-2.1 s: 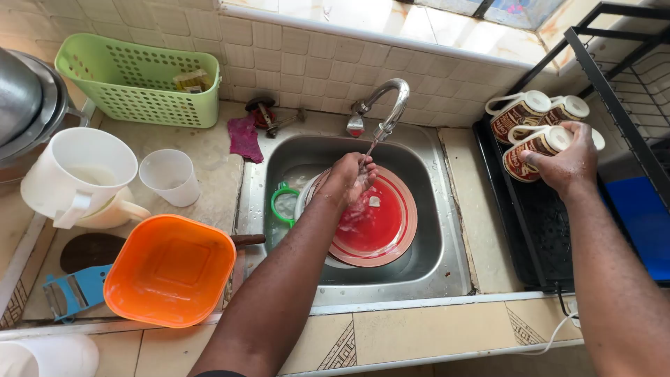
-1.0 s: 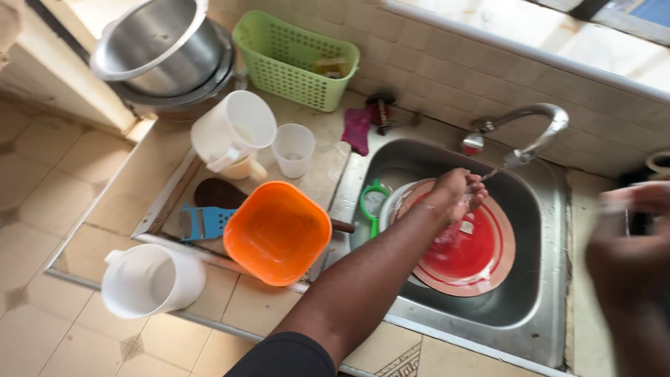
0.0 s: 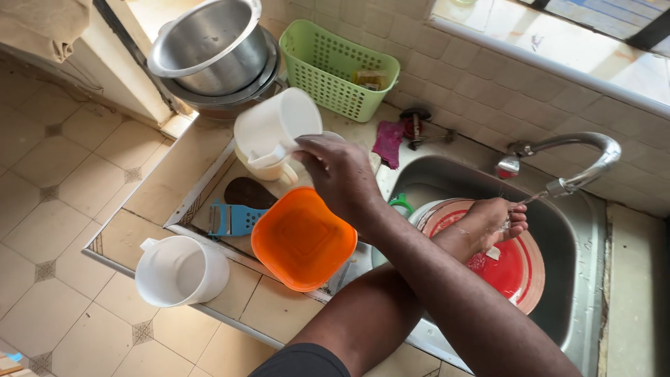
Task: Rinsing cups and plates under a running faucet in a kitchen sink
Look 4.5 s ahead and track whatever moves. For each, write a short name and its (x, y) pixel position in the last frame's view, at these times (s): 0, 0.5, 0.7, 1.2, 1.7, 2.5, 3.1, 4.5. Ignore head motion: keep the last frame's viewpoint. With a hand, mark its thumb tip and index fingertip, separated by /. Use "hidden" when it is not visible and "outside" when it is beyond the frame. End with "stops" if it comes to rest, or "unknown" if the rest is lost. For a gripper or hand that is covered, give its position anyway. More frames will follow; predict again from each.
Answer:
white plastic mug: (277, 127) (504, 228) (514, 219) (477, 211) (477, 207) (480, 206) (467, 211) (489, 216)
left hand: (512, 206)/(525, 213) (509, 198)/(515, 200) (484, 170)/(490, 175) (459, 156)/(461, 155) (444, 153)/(446, 151) (457, 152)/(457, 151) (456, 154)/(454, 151) (544, 205)/(515, 190)
right hand: (302, 153)/(294, 149) (537, 245)/(530, 252) (537, 227)/(535, 219) (496, 223)/(492, 213) (497, 225)/(497, 223) (500, 219)/(499, 212) (500, 219)/(498, 214) (523, 207)/(528, 197)

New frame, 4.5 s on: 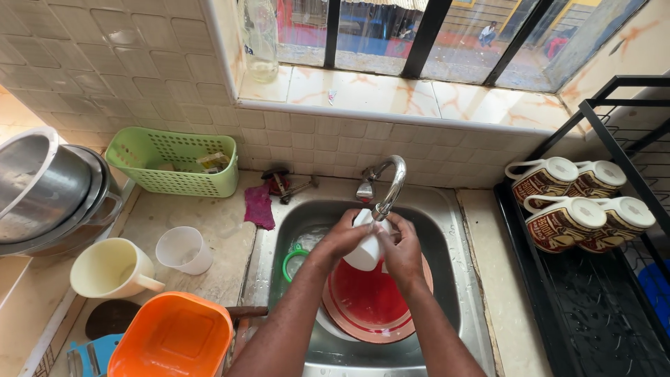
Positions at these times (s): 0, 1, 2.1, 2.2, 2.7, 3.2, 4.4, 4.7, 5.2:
white plastic mug: (365, 242) (354, 213) (375, 218) (376, 219) (381, 221) (384, 221) (392, 219) (396, 219) (402, 218)
left hand: (388, 225)/(372, 215) (358, 200)/(357, 201) (355, 204)/(361, 194) (357, 204)/(362, 195) (361, 213)/(365, 200) (367, 220)/(374, 206) (366, 206)/(375, 201) (369, 217)/(379, 203) (376, 218)/(379, 197)
right hand: (378, 230)/(382, 218) (355, 234)/(357, 213) (388, 204)/(379, 193) (389, 205)/(379, 195) (397, 195)/(380, 198) (395, 199)/(378, 198) (403, 199)/(389, 192) (407, 197)/(388, 195) (414, 192)/(391, 195)

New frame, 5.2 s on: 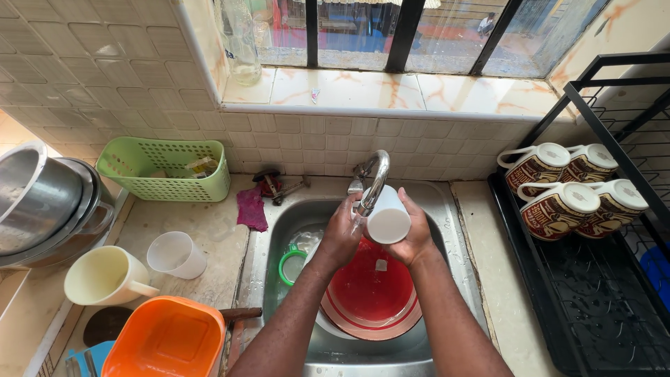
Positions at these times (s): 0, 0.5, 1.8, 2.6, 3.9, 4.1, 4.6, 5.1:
white plastic mug: (386, 216) (361, 223) (346, 224) (350, 231) (348, 240) (358, 232) (359, 218) (355, 214)
left hand: (361, 217)/(363, 196) (342, 213)/(352, 210) (318, 197)/(332, 203) (313, 195)/(325, 194) (340, 194)/(340, 198) (355, 200)/(363, 209) (342, 194)/(353, 210) (331, 193)/(345, 208)
right hand: (397, 189)/(375, 193) (379, 198)/(362, 209) (337, 231)/(360, 202) (332, 230)/(354, 221) (345, 224)/(352, 218) (365, 210)/(361, 209) (404, 188)/(385, 202) (357, 240)/(369, 183)

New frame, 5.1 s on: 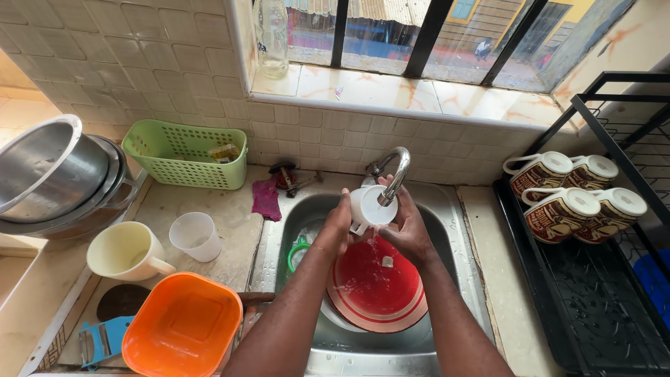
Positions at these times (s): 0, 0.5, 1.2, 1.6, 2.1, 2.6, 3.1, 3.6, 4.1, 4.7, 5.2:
white plastic mug: (372, 207) (379, 213) (485, 232) (631, 256) (626, 255) hidden hidden hidden (608, 261) stops
white plastic mug: hidden hidden hidden hidden hidden outside outside outside (364, 270) (375, 233) (385, 213)
left hand: (349, 186)/(359, 203) (344, 188)/(363, 217) (373, 210)/(380, 223) (384, 224)/(389, 238) (384, 224)/(390, 235) (386, 219)/(396, 221) (389, 212)/(396, 216) (386, 218)/(394, 220) (382, 208)/(389, 217) (367, 200)/(370, 210) (374, 192)/(379, 197)
right hand: (376, 230)/(388, 178) (377, 223)/(400, 185) (482, 230)/(511, 223) (632, 240)/outside (599, 251)/outside (420, 289)/(424, 288) outside outside (378, 287)/(384, 278) (384, 202)/(377, 218) (412, 184)/(393, 194)

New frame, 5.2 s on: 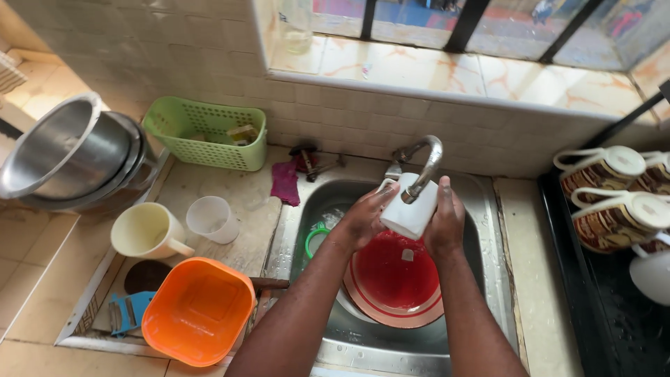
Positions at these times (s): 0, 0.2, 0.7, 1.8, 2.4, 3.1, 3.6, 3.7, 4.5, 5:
white plastic mug: (408, 206) (405, 206) (394, 197) (399, 204) (390, 204) (391, 220) (392, 211) (389, 211) (381, 214) (375, 219)
left hand: (398, 184)/(404, 187) (401, 188)/(404, 187) (401, 195)/(390, 187) (369, 185)/(381, 177) (378, 193)/(391, 188) (403, 192)/(398, 199) (377, 182)/(386, 187) (369, 183)/(382, 184) (346, 165)/(375, 185) (329, 168)/(350, 178)
right hand: (441, 178)/(418, 188) (439, 178)/(415, 184) (399, 194)/(412, 188) (410, 191)/(407, 179) (416, 194)/(398, 187) (409, 196)/(407, 202) (406, 199)/(405, 196) (397, 200)/(404, 191) (384, 220)/(402, 187) (375, 240)/(381, 189)

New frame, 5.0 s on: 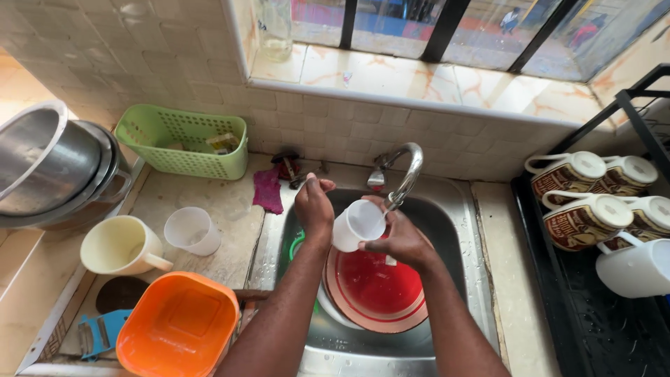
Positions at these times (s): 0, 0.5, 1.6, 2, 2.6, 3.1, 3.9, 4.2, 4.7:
white plastic mug: (358, 225) (357, 236) (357, 226) (354, 233) (359, 240) (372, 240) (379, 223) (381, 217) (377, 213)
left hand: (311, 175)/(333, 185) (317, 178)/(331, 186) (317, 176)/(330, 183) (352, 188)/(357, 190) (376, 198)/(369, 198) (383, 203)/(380, 210) (366, 203)/(381, 211) (358, 200)/(373, 207) (354, 189)/(364, 197)
right hand: (358, 246)/(363, 195) (361, 253)/(362, 206) (370, 253)/(367, 208) (358, 249)/(356, 209) (362, 249)/(360, 213) (374, 214)/(376, 223) (388, 208)/(375, 204) (361, 226)/(370, 200) (407, 194)/(376, 188)

